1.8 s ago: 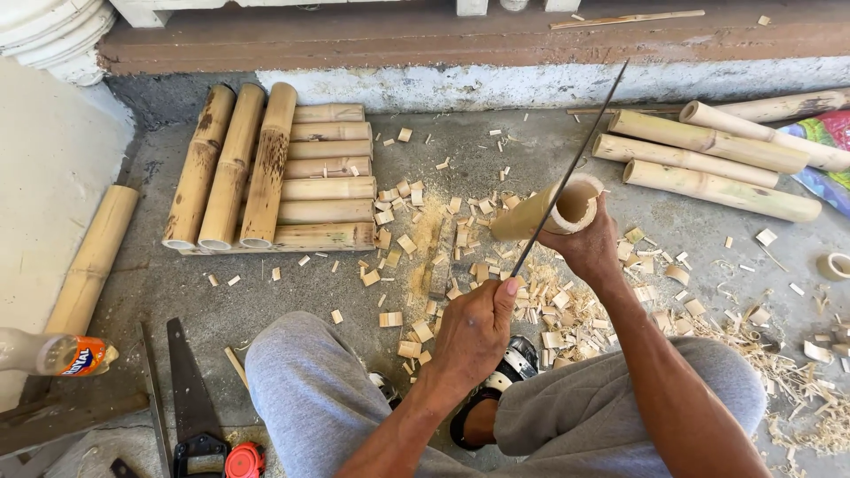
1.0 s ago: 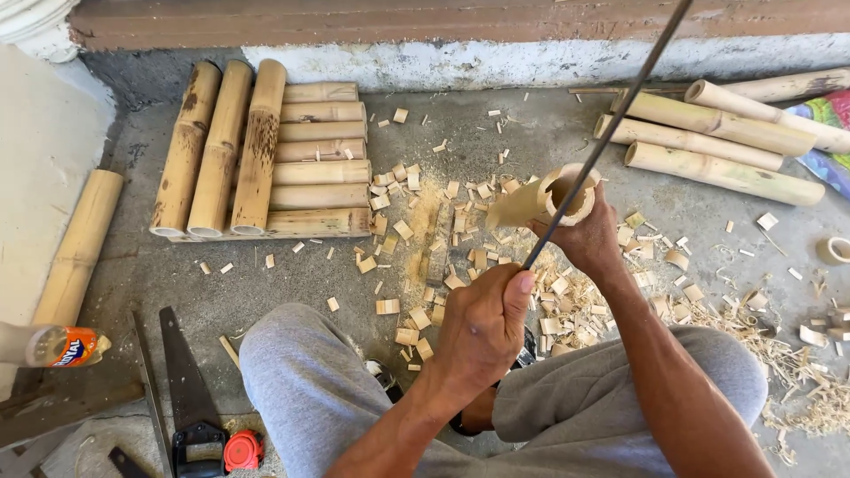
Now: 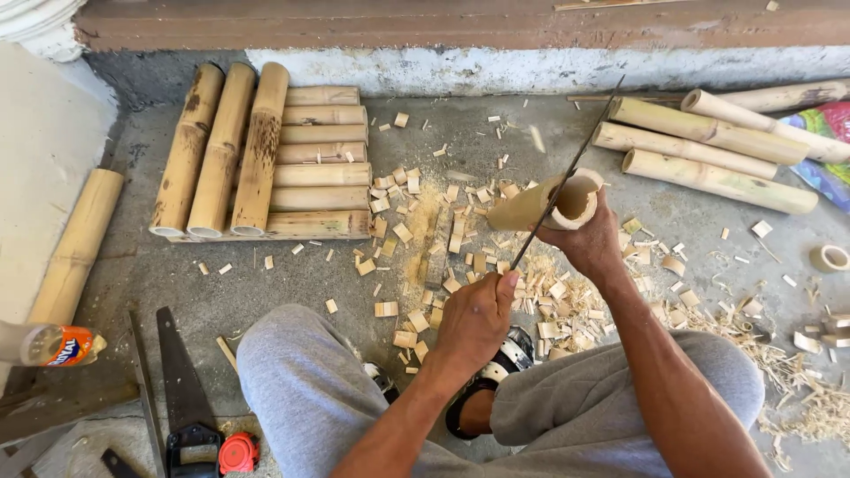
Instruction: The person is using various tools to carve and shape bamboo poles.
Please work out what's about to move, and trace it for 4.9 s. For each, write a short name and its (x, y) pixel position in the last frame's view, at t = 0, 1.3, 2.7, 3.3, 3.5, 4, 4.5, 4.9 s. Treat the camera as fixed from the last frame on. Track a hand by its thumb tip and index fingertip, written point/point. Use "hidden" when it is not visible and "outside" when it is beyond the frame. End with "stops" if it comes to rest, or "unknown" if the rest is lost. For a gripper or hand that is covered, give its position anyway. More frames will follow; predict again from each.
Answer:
machete with wooden handle: (550, 207) (564, 188) (555, 201) (534, 221) (524, 222) (529, 245) (529, 257) (523, 249)
left hand: (514, 275)/(503, 297) (522, 271)/(517, 289) (519, 276)/(513, 308) (502, 268)/(515, 309) (488, 267)/(510, 302) (498, 294)/(522, 331) (500, 295)/(522, 335) (493, 296)/(515, 332)

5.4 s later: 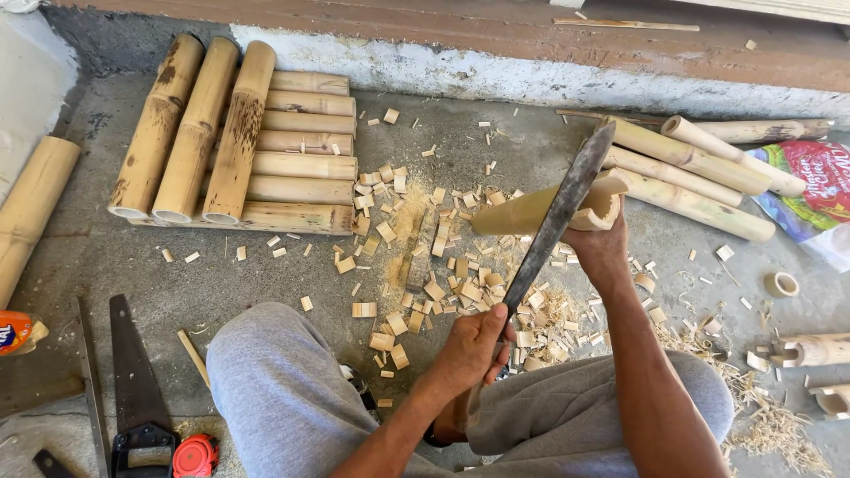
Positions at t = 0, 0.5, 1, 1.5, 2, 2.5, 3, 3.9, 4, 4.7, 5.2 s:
machete with wooden handle: (531, 264) (514, 292) (367, 284) (403, 290) (422, 283) (526, 202) (557, 190) (536, 210) (537, 208) (535, 216) (568, 197)
bamboo tube with notched ends: (542, 211) (547, 238) (555, 182) (566, 161) (550, 178) (537, 198) (538, 209) (541, 218) stops
left hand: (498, 310)/(510, 346) (473, 331)/(486, 377) (358, 316)/(392, 338) (394, 322)/(417, 347) (427, 345)/(433, 338) (495, 276)/(500, 288) (520, 272)/(512, 291) (501, 276)/(501, 306) (504, 280)/(497, 307) (505, 279)/(503, 311) (522, 280)/(516, 290)
right hand: (545, 223)/(586, 191) (538, 229)/(522, 234) (556, 205)/(545, 184) (552, 162)/(583, 133) (538, 186)/(563, 147) (530, 213)/(556, 175) (521, 222)/(576, 185) (525, 234)/(567, 194) (524, 234)/(569, 192) (528, 237)/(559, 197) (524, 240)/(560, 199)

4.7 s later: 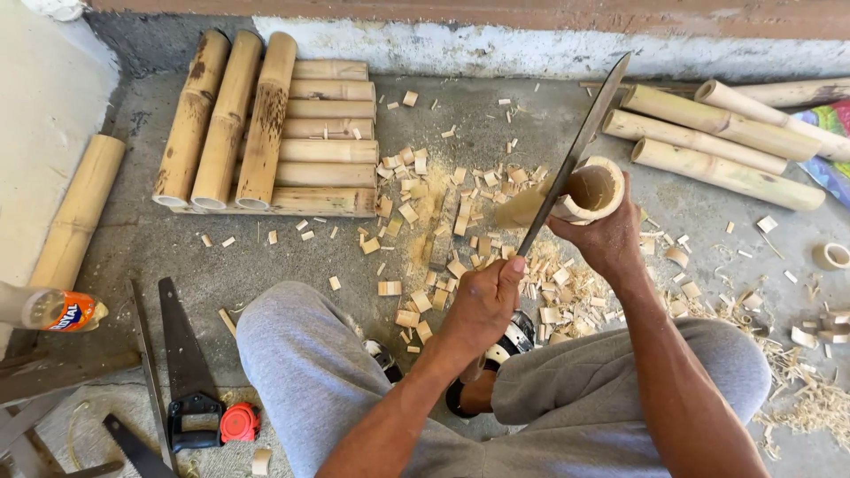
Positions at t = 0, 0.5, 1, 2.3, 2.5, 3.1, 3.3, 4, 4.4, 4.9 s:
machete with wooden handle: (551, 197) (584, 175) (580, 175) (585, 180) (562, 200) (562, 201) (555, 205) (483, 235) (532, 249) (531, 239)
left hand: (519, 263)/(518, 295) (536, 264)/(530, 275) (534, 266)/(531, 279) (534, 273)/(529, 285) (525, 267)/(515, 289) (527, 271)/(512, 291) (522, 273)/(511, 299) (471, 265)/(500, 291) (505, 289)/(527, 325) (500, 287)/(522, 320)
right hand: (544, 218)/(577, 176) (540, 221)/(578, 177) (542, 223)/(581, 181) (540, 225)/(584, 178) (541, 225)/(584, 177) (539, 225)/(581, 179) (589, 222)/(610, 173) (551, 225)/(580, 187) (557, 215)/(579, 191) (556, 214)/(582, 187)

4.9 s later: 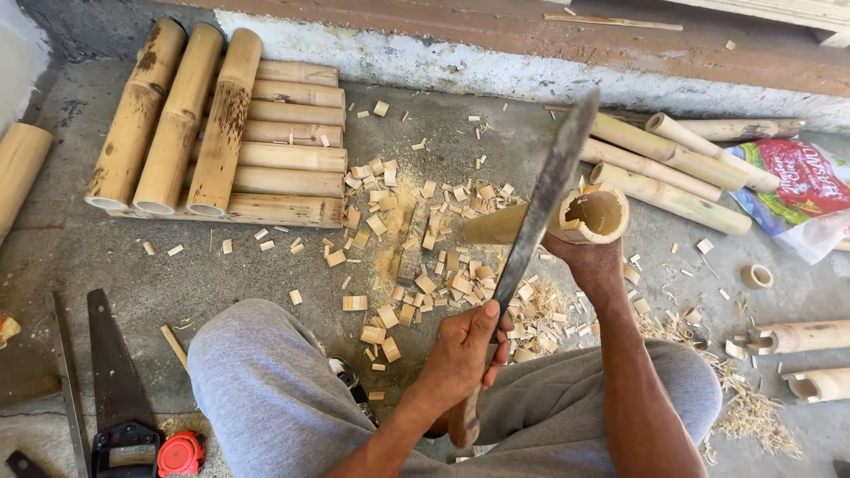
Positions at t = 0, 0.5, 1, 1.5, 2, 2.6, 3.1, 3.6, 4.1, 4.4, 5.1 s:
machete with wooden handle: (519, 259) (502, 265) (501, 261) (501, 260) (505, 285) (446, 296) (555, 218) (598, 213) (561, 216) stops
bamboo tube with notched ends: (551, 219) (555, 216) (557, 210) (553, 211) (556, 216) (546, 212) (539, 211) (533, 212) stops
left hand: (490, 306)/(508, 338) (477, 305)/(500, 339) (473, 318)/(497, 345) (467, 318)/(489, 349) (476, 323)/(496, 361) (454, 352)/(459, 344) (513, 293)/(503, 305) (549, 298)/(541, 300) (525, 289)/(516, 305) (523, 287)/(511, 296) (520, 288)/(505, 301)
right hand: (538, 235)/(562, 210) (546, 231)/(572, 207) (547, 225)/(574, 201) (542, 228)/(569, 202) (550, 233)/(579, 198) (534, 221)/(557, 198) (526, 233)/(554, 198) (518, 234)/(563, 192) (517, 236)/(558, 198) stops

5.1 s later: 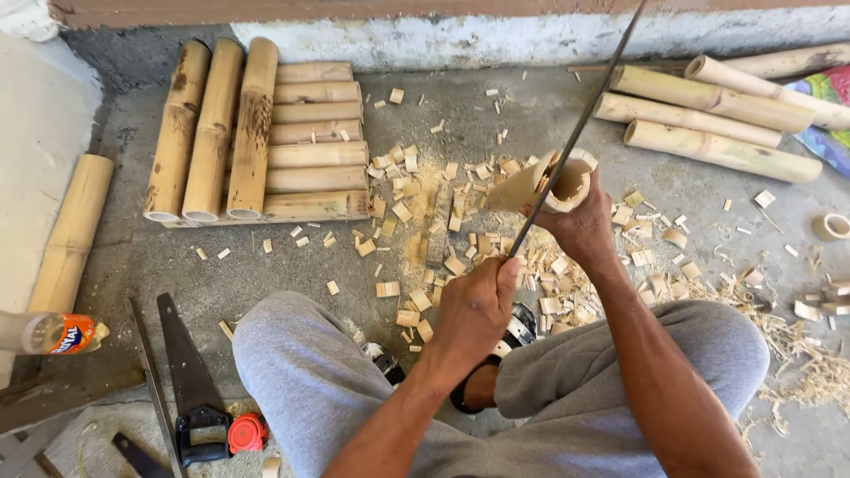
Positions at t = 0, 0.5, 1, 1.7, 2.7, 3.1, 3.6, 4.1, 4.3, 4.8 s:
machete with wooden handle: (551, 182) (579, 182) (540, 189) (541, 191) (532, 206) (475, 215) (511, 248) (507, 236) (523, 246) (501, 232)
bamboo tube with notched ends: (537, 185) (538, 184) (537, 188) (537, 184) (533, 190) (544, 192) (551, 188) (555, 185) (556, 190) (565, 181)
left hand: (516, 264)/(507, 277) (534, 275)/(529, 270) (508, 266)/(503, 291) (508, 263)/(501, 284) (512, 265)/(522, 298) (459, 258)/(496, 281) (486, 290)/(514, 319) (483, 277)/(511, 307) (500, 290)/(515, 325) (472, 289)/(499, 318)
right hand: (522, 210)/(561, 168) (524, 208)/(564, 164) (523, 210)/(564, 167) (523, 211)/(562, 168) (526, 215)/(560, 174) (532, 216)/(560, 169) (538, 214)/(569, 171) (544, 206)/(572, 173) (545, 209)/(572, 175) (556, 199)/(586, 169)

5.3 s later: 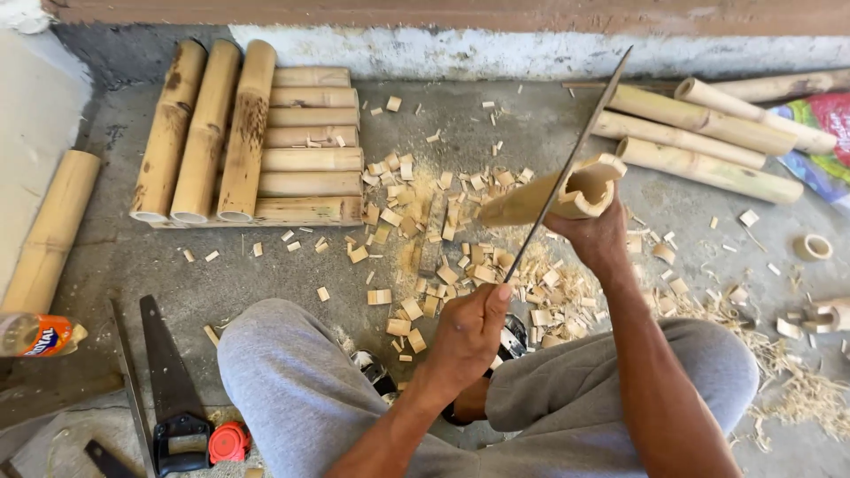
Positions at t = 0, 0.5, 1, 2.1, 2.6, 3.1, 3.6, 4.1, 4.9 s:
machete with wooden handle: (542, 218) (551, 210) (554, 199) (572, 193) (553, 204) (553, 207) (545, 204) (543, 200) (557, 222)
bamboo tube with notched ends: (549, 198) (544, 201) (539, 199) (536, 201) (534, 206) (534, 211) (530, 208) (537, 205) (539, 219)
left hand: (504, 292)/(498, 323) (514, 280)/(508, 297) (516, 278)/(509, 303) (526, 280)/(523, 294) (522, 272)/(508, 295) (524, 275)/(511, 298) (519, 268)/(506, 294) (515, 269)/(503, 298) (534, 289)/(528, 304)
right hand: (541, 214)/(576, 180) (528, 222)/(567, 181) (526, 222)/(565, 183) (524, 220)/(564, 181) (521, 222)/(561, 184) (525, 215)/(567, 174) (520, 216)/(561, 173) (636, 60)/(642, 42) (538, 237)/(568, 200)

